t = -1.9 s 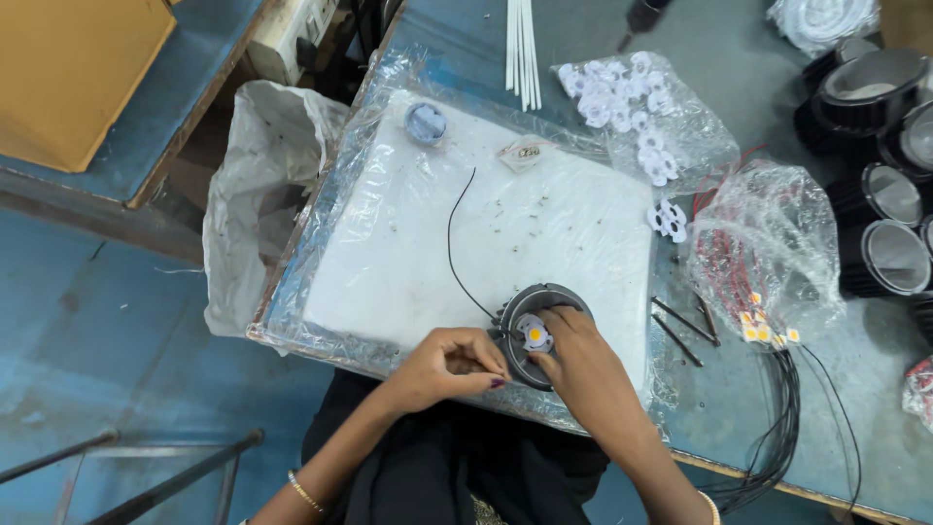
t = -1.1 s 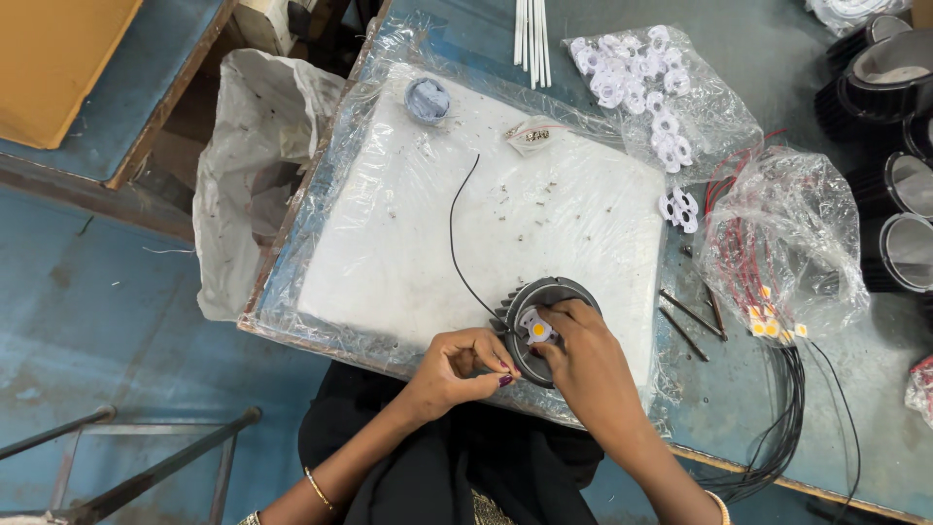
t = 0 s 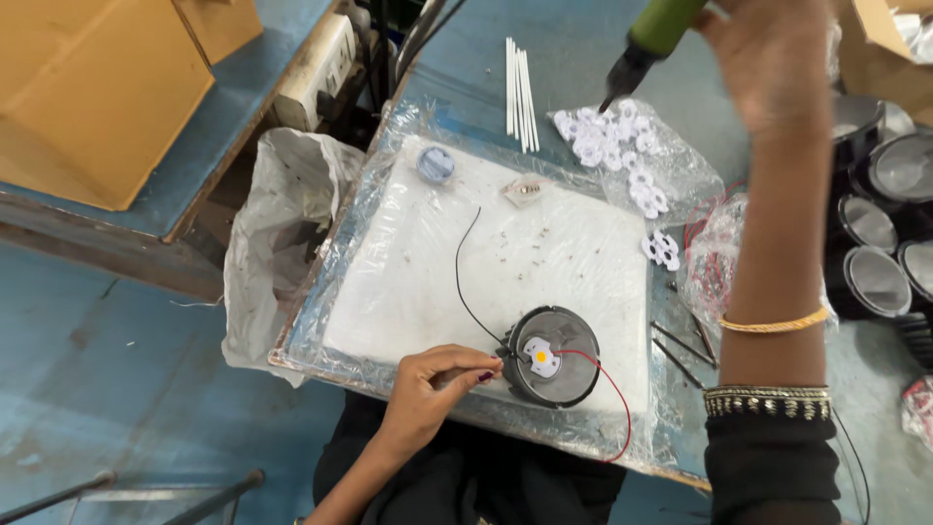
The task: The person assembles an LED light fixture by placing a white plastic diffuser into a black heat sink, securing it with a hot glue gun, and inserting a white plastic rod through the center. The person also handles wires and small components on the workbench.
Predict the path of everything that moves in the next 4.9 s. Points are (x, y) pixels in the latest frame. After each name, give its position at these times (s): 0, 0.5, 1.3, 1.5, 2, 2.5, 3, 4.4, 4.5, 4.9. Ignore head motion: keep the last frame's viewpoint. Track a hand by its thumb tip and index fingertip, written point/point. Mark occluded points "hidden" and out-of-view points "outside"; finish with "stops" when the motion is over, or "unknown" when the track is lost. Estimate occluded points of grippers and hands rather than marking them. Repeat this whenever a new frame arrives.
green electric screwdriver: (663, 26) (793, 149) (762, 278) (749, 295) (686, 308) (669, 310) (655, 317) (745, 226) (817, 189) (691, 1)
left hand: (483, 376)/(494, 365) (521, 353)/(516, 297) (545, 362)/(552, 304) (546, 360)/(567, 304) (520, 344)/(568, 300) (521, 340)/(544, 325) (541, 418)/(521, 303) (542, 419)/(536, 312) stops
right hand: outside (912, 191)/(695, 203) (854, 359)/(663, 311) (828, 367)/(657, 310) (718, 362)/(610, 309) (696, 356)/(596, 307) (573, 312)/(587, 306) (652, 268)/(651, 250) (718, 227)/(710, 206) (724, 355)/(741, 337)

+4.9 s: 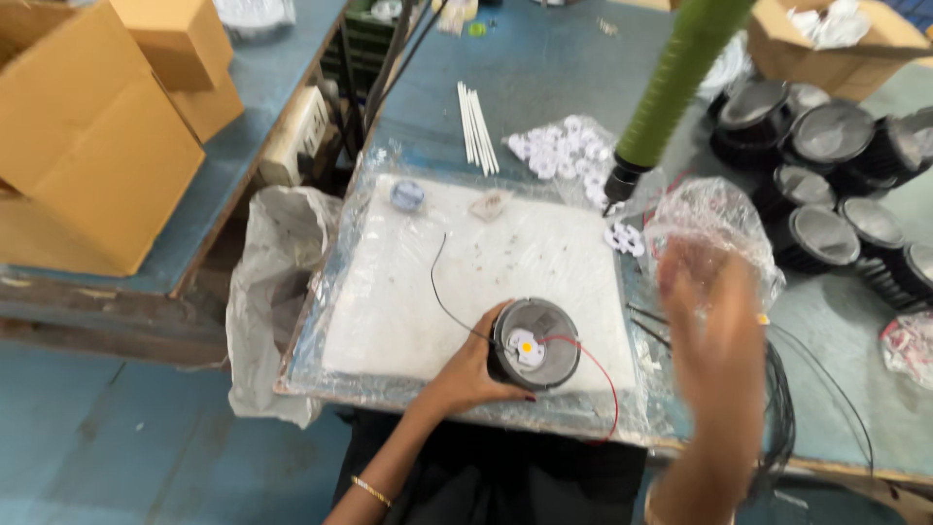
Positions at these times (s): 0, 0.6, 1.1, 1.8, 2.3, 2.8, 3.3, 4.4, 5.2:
black finned heat sink housing: (534, 344) (534, 351) (526, 351) (546, 352) (531, 322) (534, 319) (536, 320) (561, 321) (549, 327)
black lead wire: (436, 292) (436, 292) (436, 292) (621, 354) (588, 385) (512, 392) (504, 396) (562, 412) (505, 290)
left hand: (531, 403)/(511, 301) (490, 336)/(509, 300) (479, 331)/(498, 294) (533, 385)/(533, 310) (502, 296)/(514, 283) (501, 296)/(515, 283) (510, 313)/(517, 285) (550, 330)/(547, 304) (487, 271)/(497, 283)
right hand: (657, 290)/(673, 276) (560, 359)/(569, 320) (554, 353)/(548, 339) (628, 337)/(615, 328) (625, 377)/(605, 395) (531, 330)/(535, 370) (528, 329)/(531, 362) (566, 336)/(555, 347) (567, 326)/(574, 300)

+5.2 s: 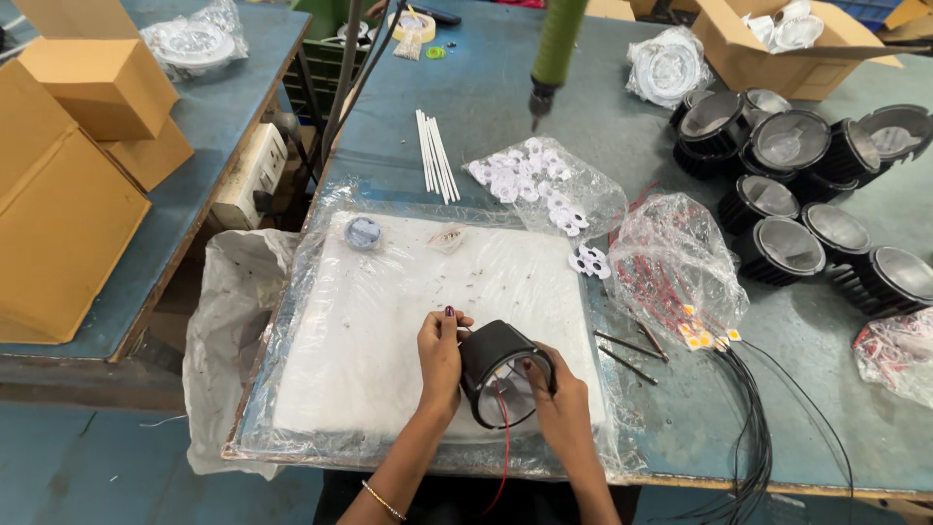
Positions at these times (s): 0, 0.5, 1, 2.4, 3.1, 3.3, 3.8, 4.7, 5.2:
black finned heat sink housing: (504, 373) (538, 436) (557, 398) (551, 368) (528, 375) stops
black lead wire: (464, 330) (387, 329) (476, 457) (467, 465) stops
red lead wire: (507, 452) (507, 452) (507, 452) (507, 452) (507, 452) (537, 434) (540, 432) (529, 458) (530, 467)
left hand: (445, 310)/(457, 321) (215, 192)/(234, 208) (492, 384)/(512, 381) (512, 348)/(525, 346) (494, 356)/(498, 348) (483, 352)/(493, 351) (487, 359)/(496, 351) (492, 366)/(498, 353) (493, 367)/(499, 353)
right hand: (528, 366)/(533, 337) (582, 429)/(569, 394) (591, 389)/(593, 379) (548, 396)/(554, 378) (659, 404)/(652, 424) (565, 432)/(571, 467) (528, 397)/(535, 430) (518, 401)/(536, 429) (518, 399)/(536, 430)

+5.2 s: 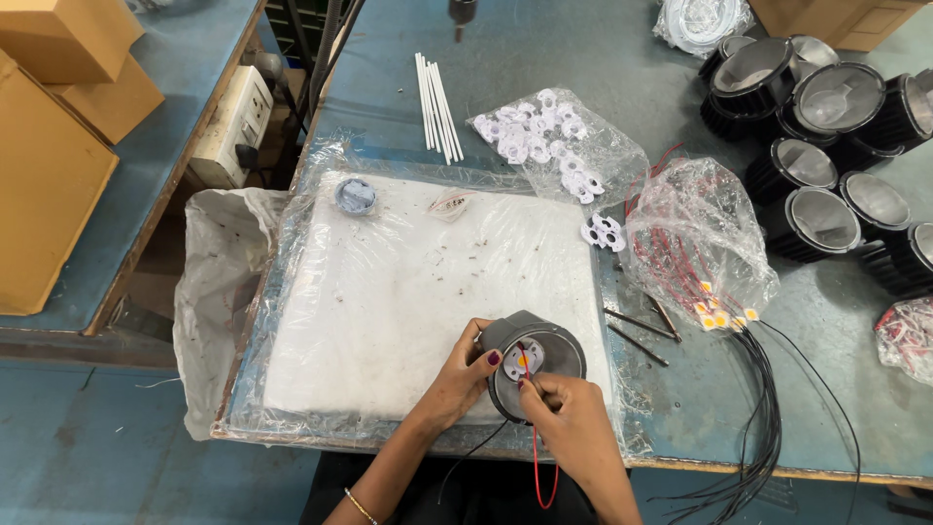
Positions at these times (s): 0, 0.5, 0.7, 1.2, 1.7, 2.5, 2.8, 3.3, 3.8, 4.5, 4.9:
black finned heat sink housing: (532, 365) (533, 368) (537, 369) (550, 385) (535, 360) (551, 380) (557, 398) (537, 400) (505, 374) (503, 366) (504, 365)
red lead wire: (538, 474) (533, 476) (530, 473) (537, 478) (491, 461) (533, 479) (530, 480) (569, 318) (590, 320) (600, 310) (605, 322)
left hand: (497, 352)/(503, 333) (508, 373)/(509, 332) (517, 391)/(502, 316) (538, 422)/(506, 312) (505, 364)/(496, 309) (536, 418)/(536, 331) (536, 445)/(552, 348) (509, 427)/(530, 360) (494, 343)/(508, 327) (494, 342)/(509, 318) (495, 343)/(507, 317)
right hand: (522, 385)/(541, 417) (517, 376)/(524, 400) (526, 369)/(528, 382) (607, 351)/(595, 369) (499, 411)/(501, 411) (547, 396)/(541, 412) (620, 367)/(603, 374) (593, 286)/(578, 293) (568, 328)/(547, 334) (569, 315)/(552, 319) (578, 321)/(563, 326)

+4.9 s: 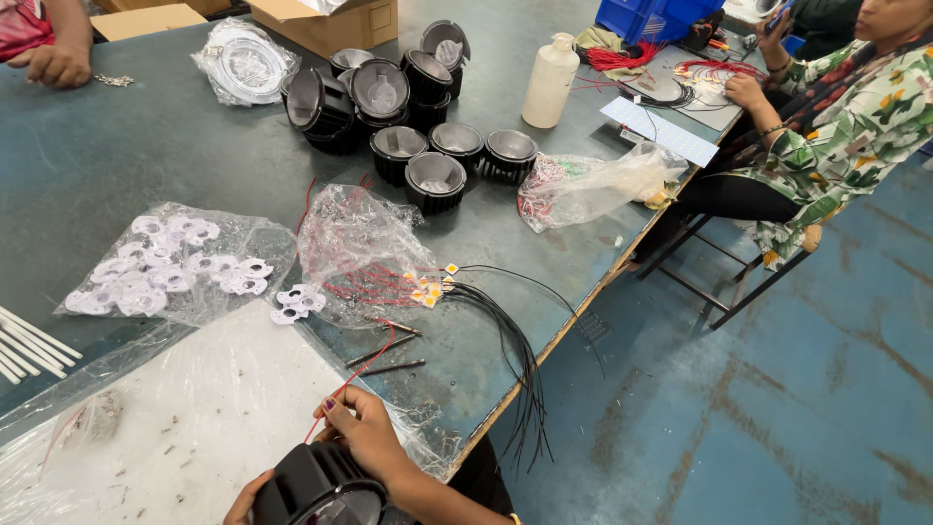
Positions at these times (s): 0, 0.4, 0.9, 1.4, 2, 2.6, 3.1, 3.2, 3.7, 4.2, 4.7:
black finned heat sink housing: (318, 489) (309, 499) (293, 508) (287, 509) (305, 513) (300, 506) (300, 505) (301, 506) (306, 503) (305, 511) outside
red lead wire: (347, 382) (340, 382) (341, 376) (334, 373) (311, 387) (323, 371) (325, 371) (325, 371) (325, 368) (320, 374) (288, 431)
left hand: (290, 482)/(284, 446) (297, 505)/(256, 469) (289, 524)/(246, 473) (286, 521)/(246, 472) (311, 517)/(272, 457) outside/(251, 461) (281, 520)/(246, 467) (277, 519)/(244, 468) (293, 497)/(245, 471) (289, 497)/(249, 479) outside/(277, 516)
right hand: (327, 402)/(321, 416) (308, 426)/(305, 434) (310, 417)/(310, 425) (306, 419)/(305, 425) (298, 425)/(294, 432) (302, 407)/(303, 413) (304, 401)/(304, 409) (306, 400)/(305, 408) (308, 398)/(306, 406) (301, 404)/(312, 431) (304, 440)/(298, 432)

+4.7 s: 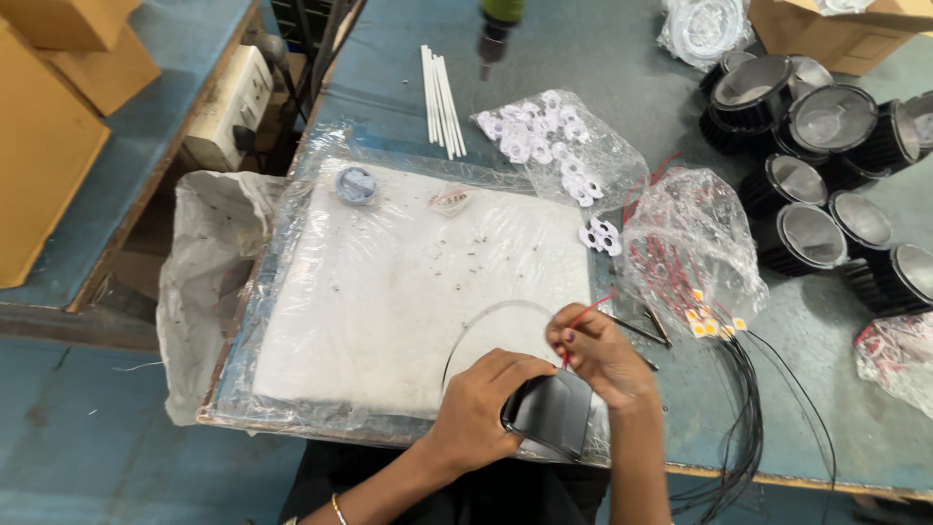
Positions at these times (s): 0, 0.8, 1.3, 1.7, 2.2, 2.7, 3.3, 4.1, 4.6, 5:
black finned heat sink housing: (550, 413) (491, 350) stops
thin white tube: hidden hidden hidden (425, 93) (339, 127) (410, 302) (420, 307) (414, 289) (417, 286) (432, 283)
black lead wire: (488, 309) (424, 355) (596, 367) (675, 343) (595, 488) (522, 461) (507, 466) (501, 453) (500, 437) (509, 418)
red lead wire: (577, 321) (591, 322) (623, 330) (611, 345) (591, 422) (523, 465) stops
left hand: (522, 414)/(546, 367) (488, 406)/(512, 358) (448, 130)/(434, 122) (433, 111)/(427, 118) (382, 232)/(395, 232) (440, 333)/(462, 340) (449, 337)/(468, 342) (457, 341)/(469, 347) (465, 356)/(473, 359) (481, 372)/(492, 369)
right hand: (566, 334)/(562, 325) (552, 348)/(549, 338) (651, 336)/(652, 319) (651, 343)/(645, 324) (619, 411)/(594, 404) (548, 453)/(537, 475) (536, 460)/(530, 481) (537, 459)/(532, 481) (532, 432)/(524, 456) (519, 424)/(508, 445)

